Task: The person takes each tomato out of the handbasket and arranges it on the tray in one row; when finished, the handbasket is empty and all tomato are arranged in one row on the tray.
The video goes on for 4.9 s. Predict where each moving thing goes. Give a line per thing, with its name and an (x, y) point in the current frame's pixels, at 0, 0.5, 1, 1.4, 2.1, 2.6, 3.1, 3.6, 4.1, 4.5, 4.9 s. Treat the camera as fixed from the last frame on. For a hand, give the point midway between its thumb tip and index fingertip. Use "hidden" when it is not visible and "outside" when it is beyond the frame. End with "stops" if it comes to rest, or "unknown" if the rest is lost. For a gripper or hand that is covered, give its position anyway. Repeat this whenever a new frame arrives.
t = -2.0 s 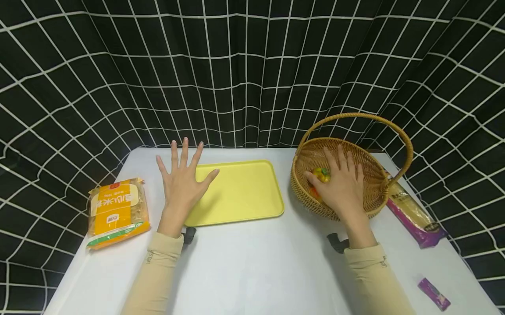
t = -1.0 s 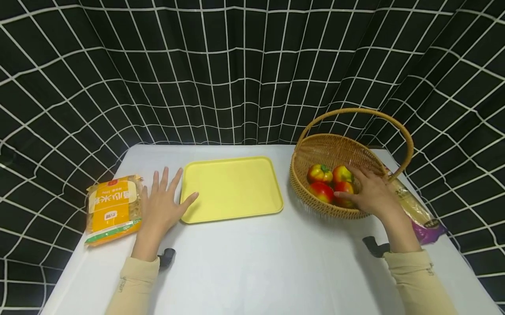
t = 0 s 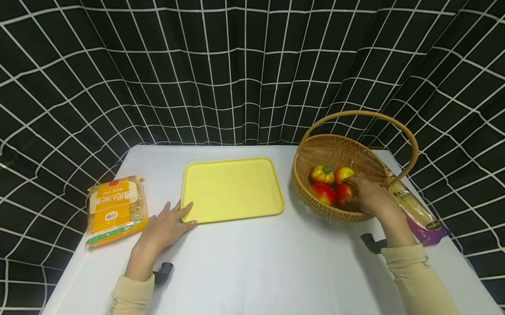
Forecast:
red tomato: (345, 193) (344, 184) (324, 166) (291, 158) (232, 167) (210, 178) (196, 183) (194, 184) (196, 188) stops
right hand: (348, 191) (347, 179) (327, 161) (299, 154) (239, 163) (218, 175) (204, 181) (204, 180) (228, 162) (275, 148) (322, 146)

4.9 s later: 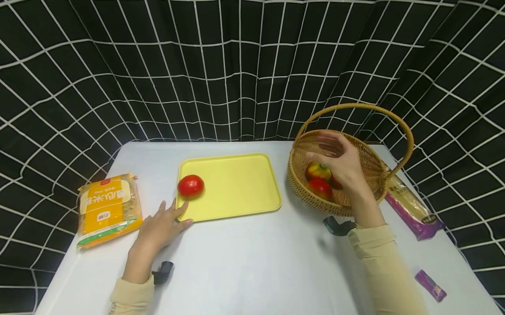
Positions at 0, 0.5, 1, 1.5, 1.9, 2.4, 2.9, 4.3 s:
yellow-red tomato with green stem: (338, 179) (338, 179) (338, 179) (341, 173) (342, 172) (342, 161) (330, 152) (226, 164)
right hand: (319, 142) (340, 154) (344, 164) (345, 169) (345, 168) (344, 156) (332, 149) (225, 161)

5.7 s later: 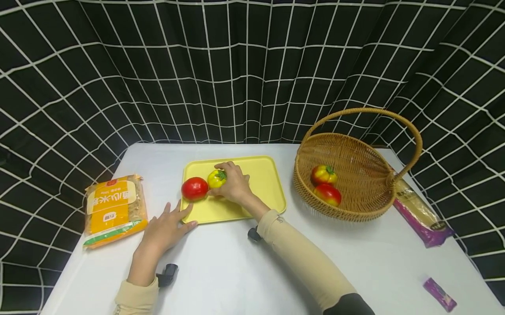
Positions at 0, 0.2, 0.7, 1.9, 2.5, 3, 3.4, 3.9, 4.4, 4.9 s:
red tomato: (328, 194) (328, 194) (328, 194) (328, 194) (328, 194) (327, 193) (327, 193) (328, 187) (331, 170) (316, 156)
right hand: (217, 179) (218, 179) (234, 160) (333, 161) (333, 186) (331, 191) (330, 193) (331, 186) (334, 169) (318, 153)

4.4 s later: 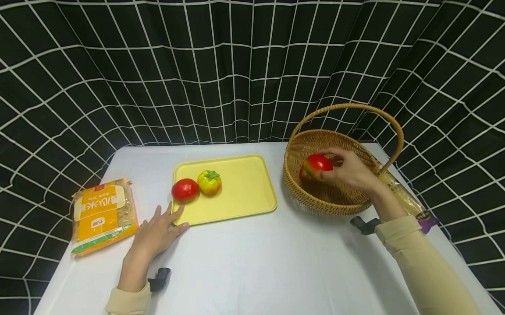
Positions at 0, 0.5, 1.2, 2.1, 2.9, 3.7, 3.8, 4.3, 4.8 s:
red tomato: (318, 166) (302, 152) (259, 148) (233, 172) (231, 179) stops
right hand: (321, 165) (305, 150) (260, 148) (234, 172) (232, 177) (272, 142) (285, 139) (319, 139) (323, 148)

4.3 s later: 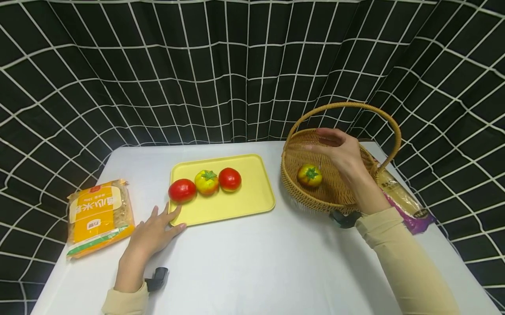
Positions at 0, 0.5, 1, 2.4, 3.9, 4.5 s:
yellow-red tomato with green stem: (309, 177) (309, 177) (309, 177) (310, 176) (302, 154) (282, 153)
right hand: (316, 138) (321, 147) (315, 164) (313, 173) (305, 148) (285, 148)

